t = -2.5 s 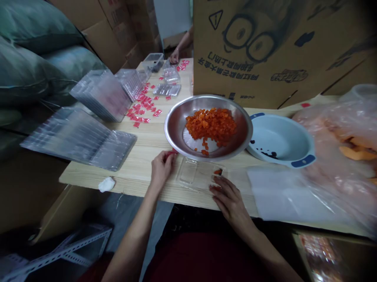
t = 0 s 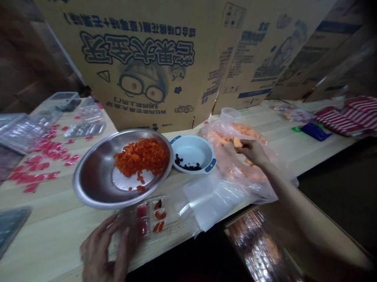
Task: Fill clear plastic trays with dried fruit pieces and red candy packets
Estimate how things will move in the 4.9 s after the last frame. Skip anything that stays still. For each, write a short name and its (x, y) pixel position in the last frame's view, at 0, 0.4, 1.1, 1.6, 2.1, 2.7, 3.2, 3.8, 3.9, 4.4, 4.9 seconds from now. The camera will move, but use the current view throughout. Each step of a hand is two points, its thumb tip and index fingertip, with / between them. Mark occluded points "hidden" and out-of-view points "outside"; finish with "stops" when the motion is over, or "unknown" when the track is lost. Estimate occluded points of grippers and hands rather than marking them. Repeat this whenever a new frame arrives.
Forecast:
clear plastic compartment tray: (141, 222) (141, 222) (141, 222) (141, 222) (141, 222) (141, 222) (141, 222) (143, 214) (142, 215) (141, 228) (133, 238)
red candy packet: (143, 211) (143, 211) (143, 211) (143, 211) (143, 211) (143, 211) (143, 211) (142, 205) (142, 205) (141, 218) (131, 227)
red candy packet: (143, 227) (143, 227) (143, 227) (143, 227) (143, 227) (143, 227) (143, 227) (146, 218) (144, 220) (148, 235) (142, 238)
orange fruit slice: (237, 143) (152, 237) (117, 225) (120, 231) (119, 230) (119, 230) (119, 230) (124, 219) (123, 219) (121, 240) (111, 256)
orange fruit slice: hidden hidden (121, 238) (120, 245) (120, 244) (120, 244) (120, 244) (127, 230) (125, 231) (130, 251) (126, 264)
clear plastic tray lid: hidden hidden hidden hidden outside outside outside (141, 213) (140, 215) (139, 229) (131, 239)
left hand: (125, 233)/(124, 222) (149, 245)/(149, 237) (90, 253)/(97, 245) (99, 246)/(108, 237) outside outside outside (113, 218)/(108, 211) (113, 217)/(109, 213) (122, 250)/(115, 238) (118, 263)/(118, 248)
right hand: (234, 143)/(239, 149) (152, 250)/(143, 242) (119, 244)/(113, 244) (128, 242)/(124, 242) (157, 232)/(155, 224) (152, 240)/(152, 228) (130, 276)/(133, 259) (158, 198)/(161, 190) (160, 200)/(161, 190) (166, 208)/(164, 198) (185, 223)/(186, 219)

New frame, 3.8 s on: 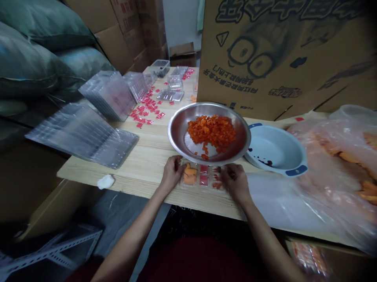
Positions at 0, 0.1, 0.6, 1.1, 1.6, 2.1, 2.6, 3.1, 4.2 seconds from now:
clear plastic compartment tray: (203, 175) (202, 176) (201, 184) (195, 187) (194, 186) (216, 203) (222, 211) (230, 215) (235, 203)
red candy packet: (204, 168) (203, 169) (203, 178) (195, 179) (193, 178) (215, 194) (222, 201) (232, 202) (236, 191)
red candy packet: (204, 179) (202, 181) (205, 192) (200, 191) (200, 191) (224, 210) (231, 221) (242, 224) (250, 204)
orange fruit slice: (190, 171) (190, 170) (188, 183) (181, 189) (181, 190) (202, 207) (208, 211) (217, 212) (226, 205)
orange fruit slice: (189, 179) (188, 179) (191, 193) (187, 200) (188, 200) (210, 218) (216, 226) (226, 227) hidden
clear plastic tray lid: (203, 174) (202, 174) (203, 184) (197, 186) (196, 186) (218, 203) (224, 211) (232, 215) (239, 203)
clear plastic sleeve bag: hidden hidden hidden (233, 189) (231, 187) (237, 195) (229, 204) (234, 210) (237, 203)
left hand: (185, 166)/(182, 159) (185, 165)/(182, 161) (192, 189)/(183, 179) (190, 195)/(187, 187) (189, 197)/(187, 189) (212, 217)/(207, 203) (220, 221)/(217, 211) (229, 222)/(226, 212) (230, 219)/(225, 224)
right hand: (222, 170)/(223, 166) (223, 173)/(223, 166) (230, 182)/(228, 173) (240, 204)/(242, 202) (242, 199)/(246, 204) (250, 199)/(252, 204) (246, 194)/(245, 197) (256, 207)/(250, 208) (221, 238)/(223, 205)

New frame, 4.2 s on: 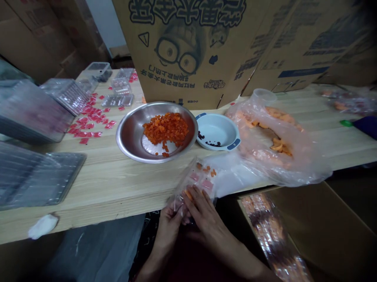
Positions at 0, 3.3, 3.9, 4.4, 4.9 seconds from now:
clear plastic compartment tray: hidden outside outside (124, 190) (138, 192)
clear plastic compartment tray: hidden hidden hidden (121, 189) (135, 191)
left hand: (189, 206)/(189, 212) outside outside (98, 211)/(110, 212) (140, 205)/(141, 207)

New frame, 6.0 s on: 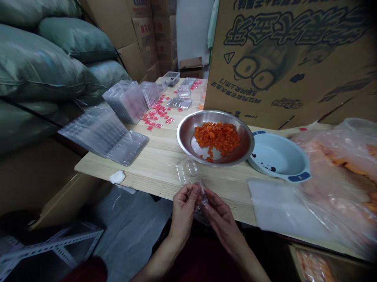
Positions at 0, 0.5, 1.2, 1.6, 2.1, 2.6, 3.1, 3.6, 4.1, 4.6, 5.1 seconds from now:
clear plastic compartment tray: (194, 185) (195, 187) (201, 186) (203, 189) (205, 184) stops
clear plastic compartment tray: (192, 182) (192, 183) (170, 162) (167, 135) stops
small orange dried fruit piece: hidden hidden hidden hidden hidden hidden (224, 159) (219, 179) stops
small dark dried fruit piece: hidden hidden hidden hidden hidden hidden (248, 170) (223, 179) stops
left hand: (198, 187)/(200, 192) (200, 189)/(202, 191) (166, 171)/(166, 173) (163, 139)/(164, 138) (194, 134)/(196, 134) (210, 153)/(211, 153) (223, 160)/(224, 158) (219, 163)/(224, 162) (211, 154)/(212, 155) (201, 145)/(201, 143) (200, 147)/(199, 145)
right hand: (207, 204)/(204, 189) (207, 206)/(203, 190) (213, 190)/(215, 185) (212, 210)/(199, 202) (229, 203)/(223, 189) (259, 151)/(258, 153) (253, 170)/(251, 170) (241, 170)/(234, 171) (231, 145)/(227, 145) (225, 151)/(220, 151) (228, 144)/(231, 140)

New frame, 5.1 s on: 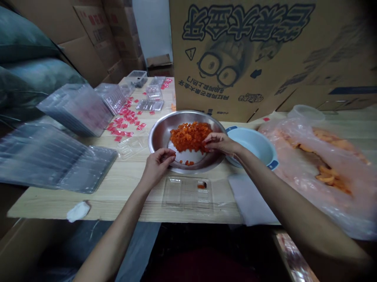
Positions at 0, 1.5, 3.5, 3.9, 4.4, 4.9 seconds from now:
small orange dried fruit piece: (173, 155) hidden hidden (200, 201) stops
small orange dried fruit pieces: (206, 144) hidden hidden (204, 197) stops
red candy packet: hidden hidden hidden (148, 156) (197, 190) (198, 182)
red candy packet: hidden hidden hidden (145, 159) (184, 187) hidden
left hand: (175, 157)/(175, 154) (141, 153)/(140, 146) (145, 129)/(149, 128) (144, 156)/(144, 152) (183, 187)/(186, 184) (191, 185)/(193, 184)
right hand: (204, 148)/(207, 142) (208, 214)/(197, 200) (204, 182)/(198, 168) (197, 195)/(194, 184) (208, 196)/(209, 196) (208, 192)/(204, 191)

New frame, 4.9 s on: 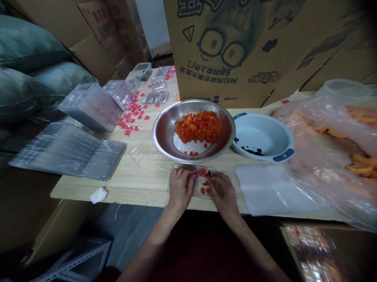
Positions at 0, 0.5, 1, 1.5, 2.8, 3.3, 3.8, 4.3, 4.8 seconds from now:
red candy packet: (203, 172) (205, 172) (199, 168) (194, 170) stops
orange fruit slice: hidden hidden hidden hidden hidden (369, 143) (182, 174) (178, 170) (171, 175)
orange fruit slice: hidden hidden hidden hidden hidden outside (216, 179) (193, 187) (179, 174)
left hand: (194, 175)/(196, 174) (203, 172)/(203, 162) (197, 173)/(199, 169) (190, 186)/(193, 181) unknown
right hand: (210, 182)/(207, 181) (215, 178)/(211, 172) (210, 178)/(209, 168) (208, 189)/(206, 177) unknown

